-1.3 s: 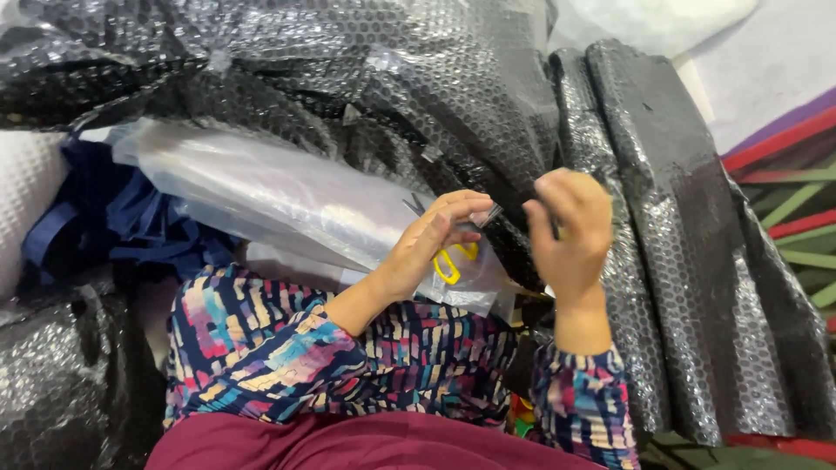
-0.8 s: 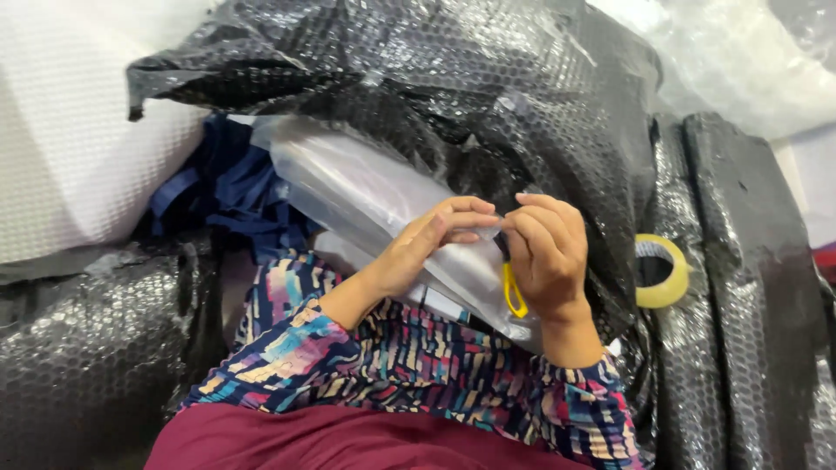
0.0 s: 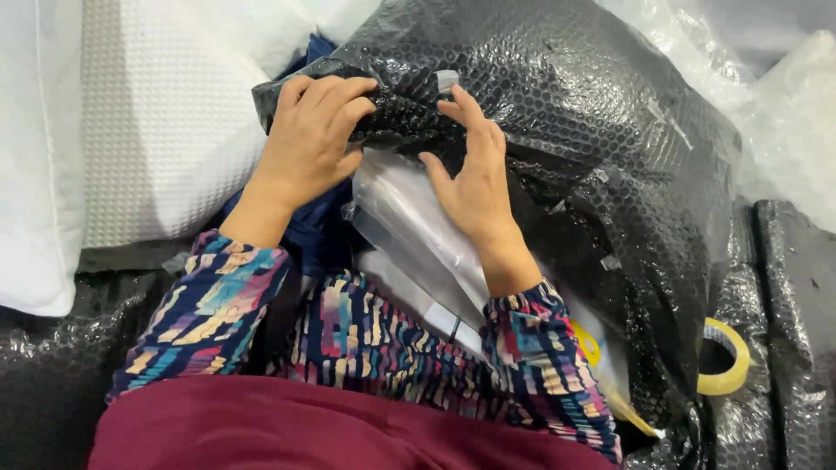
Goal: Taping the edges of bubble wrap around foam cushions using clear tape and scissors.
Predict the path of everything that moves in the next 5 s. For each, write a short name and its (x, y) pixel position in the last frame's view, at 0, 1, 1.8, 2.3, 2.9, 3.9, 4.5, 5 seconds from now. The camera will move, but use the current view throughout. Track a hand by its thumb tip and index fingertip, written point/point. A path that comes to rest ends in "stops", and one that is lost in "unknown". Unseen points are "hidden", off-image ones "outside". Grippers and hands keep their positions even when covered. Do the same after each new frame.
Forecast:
small piece of clear tape: (447, 81) (445, 41) (407, 104) (414, 107) hidden (409, 100) stops
left hand: (356, 138)/(370, 107) (364, 174)/(377, 123) (376, 157)/(384, 114) (382, 162)/(387, 116) (382, 162)/(386, 117) (380, 160)/(387, 118) (384, 170)/(397, 120) (385, 168)/(397, 110)
right hand: (427, 163)/(456, 91) (423, 124)/(452, 55) (415, 114)/(419, 116) (426, 101)/(418, 92) (415, 89)/(409, 83) (408, 113)/(405, 90) (410, 114)/(411, 72) (426, 86)/(426, 76)

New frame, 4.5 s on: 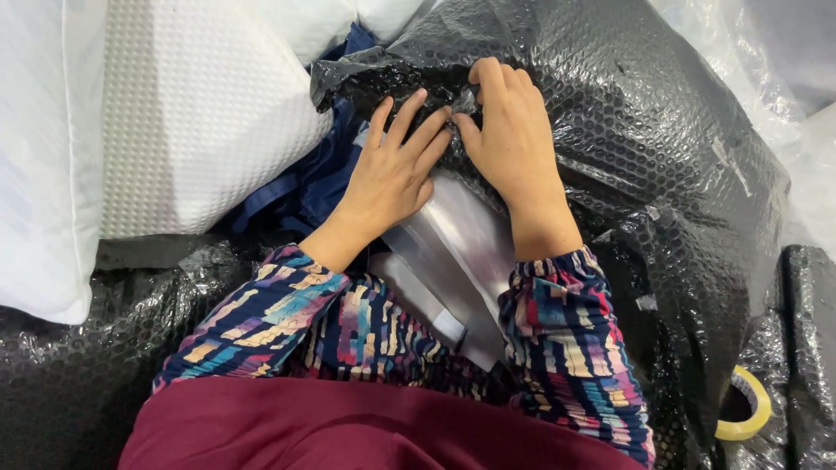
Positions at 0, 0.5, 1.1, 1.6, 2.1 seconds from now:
black bubble-wrapped cushion: (598, 146) (596, 142) (599, 177) stops
small piece of clear tape: (464, 101) (465, 104) (451, 117) stops
left hand: (428, 173)/(448, 124) (429, 171)/(450, 114) (460, 191)/(449, 131) (506, 278)/(519, 237) (601, 370)/(631, 341)
right hand: (463, 119)/(471, 78) (482, 92)/(485, 83) (496, 146)/(495, 129) (499, 276)/(498, 262) (660, 413)/(647, 395)

